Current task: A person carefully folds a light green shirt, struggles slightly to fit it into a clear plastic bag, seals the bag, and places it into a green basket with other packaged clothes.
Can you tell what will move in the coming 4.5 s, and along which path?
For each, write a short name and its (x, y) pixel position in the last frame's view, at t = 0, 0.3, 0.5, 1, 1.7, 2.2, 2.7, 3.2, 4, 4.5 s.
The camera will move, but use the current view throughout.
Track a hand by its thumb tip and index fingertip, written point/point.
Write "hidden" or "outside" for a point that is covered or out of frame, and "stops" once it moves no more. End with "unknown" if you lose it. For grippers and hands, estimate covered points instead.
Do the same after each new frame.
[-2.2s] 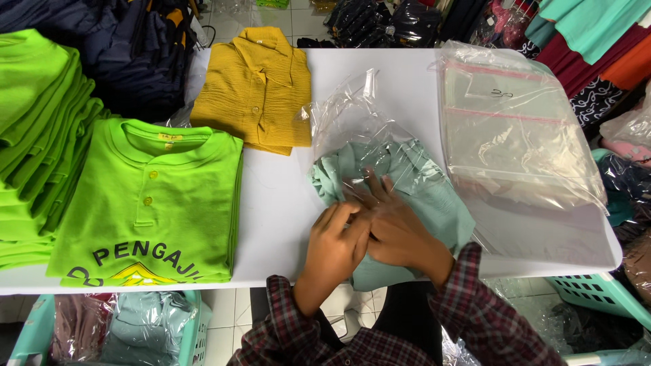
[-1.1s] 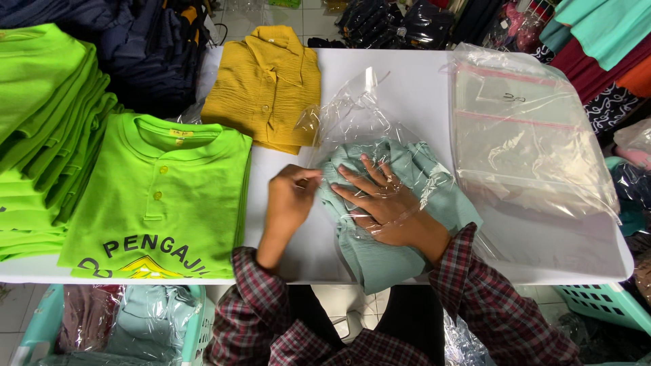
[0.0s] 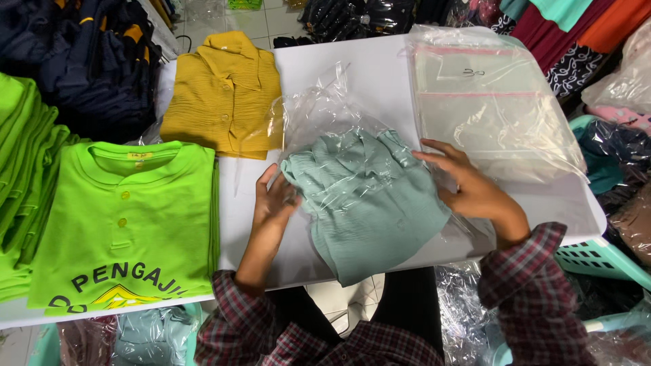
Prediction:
light mint green folded shirt: (364, 201) (364, 200) (363, 199) (367, 196) (358, 181) (350, 180) (351, 172) (348, 161) (350, 160) (348, 152)
left hand: (299, 198)/(277, 167) (323, 220)/(293, 193) (317, 205)/(295, 190) (316, 222)/(312, 199) (320, 208)/(322, 206) (353, 238)/(349, 225) (402, 182)/(409, 173) (390, 174)/(397, 158) (310, 196)/(313, 181) (302, 199)/(304, 201)
right hand: (444, 193)/(415, 154) (426, 191)/(411, 163) (412, 185)/(419, 177) (364, 289)/(357, 243) (341, 205)/(346, 186) (425, 182)/(414, 169) (425, 161)/(420, 156) (424, 181)/(418, 174) (394, 224)/(394, 217) (313, 195)/(311, 180)

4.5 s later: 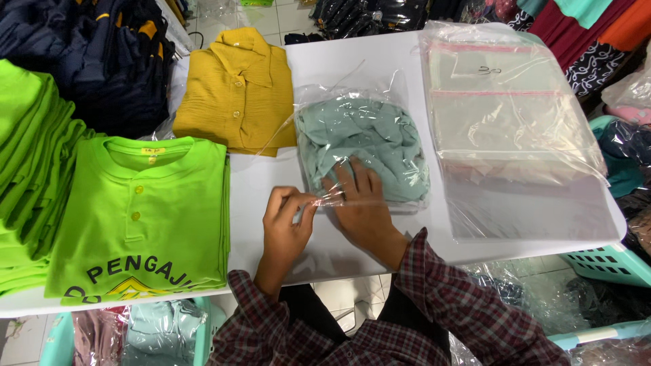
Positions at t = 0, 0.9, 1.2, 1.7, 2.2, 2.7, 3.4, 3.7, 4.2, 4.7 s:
light mint green folded shirt: (361, 150) (364, 146) (362, 146) (364, 144) (361, 148) (348, 140) (351, 149) (349, 142) (352, 146) (355, 149)
left hand: (314, 197)/(316, 199) (327, 190)/(330, 182) (330, 195)/(328, 189) (343, 215)/(332, 197) (408, 240)/(409, 228) (382, 175)/(390, 177) (394, 189)/(400, 196) (391, 176)/(397, 188) (391, 173)/(394, 181) (402, 198)/(399, 198)
right hand: (326, 193)/(323, 179) (345, 157)/(347, 154) (350, 198)/(335, 162) (371, 177)/(343, 156) (436, 212)/(443, 176) (425, 146)/(421, 148) (425, 200)/(418, 188) (420, 201)/(416, 187) (421, 196)/(415, 185) (431, 199)/(424, 192)

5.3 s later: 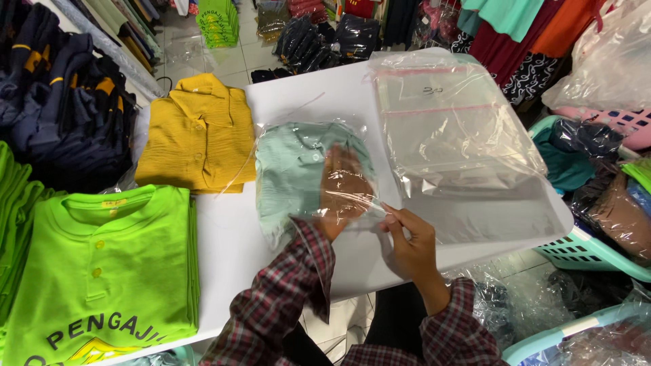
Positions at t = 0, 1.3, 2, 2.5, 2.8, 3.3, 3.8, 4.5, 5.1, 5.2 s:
light mint green folded shirt: (310, 175) (313, 176) (319, 186) (318, 179) (310, 173) (319, 231) (325, 239) (323, 238) (328, 235) (332, 235)
clear plastic bag: (313, 180) (311, 184) (316, 196) (318, 185) (312, 171) (319, 219) (326, 229) (324, 230) (327, 229) (330, 229)
left hand: (342, 168)/(339, 142) (368, 197)/(372, 177) (236, 236)/(244, 230) (251, 207)/(278, 183) (254, 182)/(258, 164) (247, 169)/(260, 163) (235, 155)/(241, 156) (247, 161)/(237, 151) (360, 137)/(366, 132) (360, 136)/(364, 132)
right hand: (390, 216)/(380, 203) (384, 165)/(389, 168) (392, 204)/(376, 176) (372, 215)/(340, 207) (375, 153)/(366, 145) (366, 170)/(365, 159) (356, 147)/(360, 148) (367, 143)/(365, 142) (364, 145)/(362, 138) (364, 144)/(360, 138)

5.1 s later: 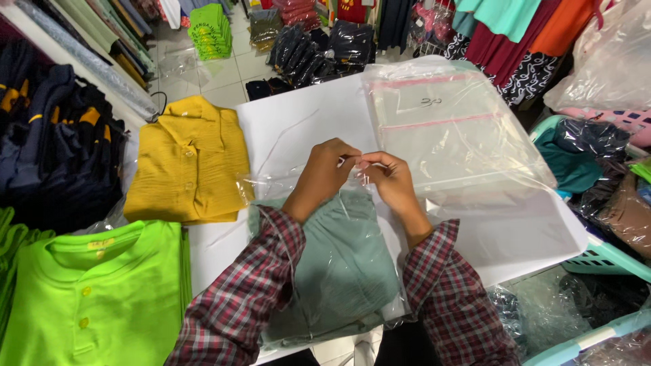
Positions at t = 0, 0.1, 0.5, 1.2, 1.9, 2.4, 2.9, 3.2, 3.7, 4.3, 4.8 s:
thin adhesive backing strip: hidden hidden hidden hidden hidden (326, 157) (295, 166) (297, 172) (221, 168) (156, 156) (180, 171)
left hand: (356, 159)/(362, 153) (356, 158)/(360, 153) (356, 158)/(352, 158) (340, 143)/(338, 143) (354, 157)/(348, 158) (316, 131)/(316, 130) (283, 151)/(291, 144) (286, 161)/(286, 163) (169, 130)/(169, 127) (161, 168)/(157, 165) (188, 183)/(178, 176)
right hand: (361, 166)/(359, 157) (361, 164)/(357, 158) (363, 164)/(359, 158) (366, 163)/(362, 159) (365, 161)/(359, 157) (366, 163)/(363, 160) (368, 163)/(365, 161) (370, 162)/(368, 159) stops

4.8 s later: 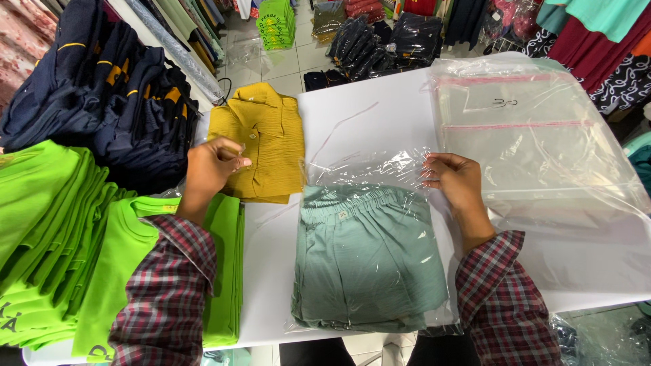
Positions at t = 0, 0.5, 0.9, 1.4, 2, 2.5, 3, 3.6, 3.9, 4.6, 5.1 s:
thin adhesive backing strip: (242, 148) (262, 155) (279, 158) (283, 152) hidden hidden hidden hidden hidden hidden hidden
left hand: (248, 160)/(240, 152) (260, 162)/(259, 152) (276, 162)/(268, 151) (278, 153)/(271, 148) (283, 147)/(273, 147) (314, 170)/(286, 153) (302, 151)/(292, 153) (303, 166)/(284, 156) (281, 151)/(284, 157) (300, 171)/(284, 164) (297, 187)/(275, 164)
right hand: (429, 161)/(428, 157) (429, 161)/(428, 157) (429, 161)/(428, 157) (430, 161)/(429, 157) (430, 160)/(429, 156) (437, 159)/(436, 156) (439, 162)/(436, 160) (440, 163)/(439, 161) (447, 151)/(432, 166) (427, 160)/(429, 164) (436, 183)/(430, 169)

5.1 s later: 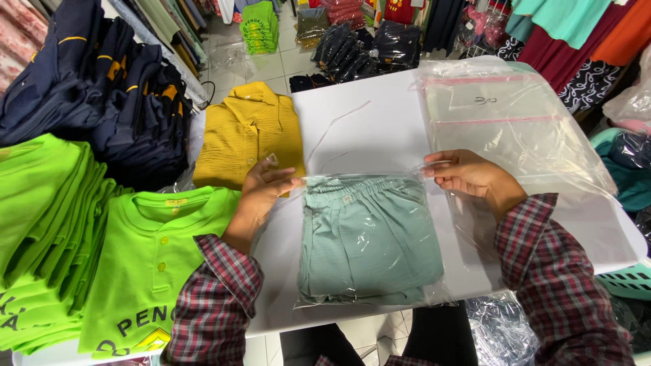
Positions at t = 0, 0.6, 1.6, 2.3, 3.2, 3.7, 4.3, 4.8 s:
left hand: (299, 180)/(275, 160) (368, 211)/(336, 167) (305, 164)/(283, 150) (303, 160)/(291, 162) (299, 178)/(282, 166) (308, 164)/(295, 161) (311, 193)/(285, 174) (341, 179)/(336, 155)
right hand: (429, 174)/(423, 162) (377, 223)/(380, 182) (426, 159)/(422, 157) (420, 139)/(414, 158) (423, 170)/(415, 166) (418, 160)/(414, 160) (411, 196)/(409, 183) (397, 185)/(384, 163)

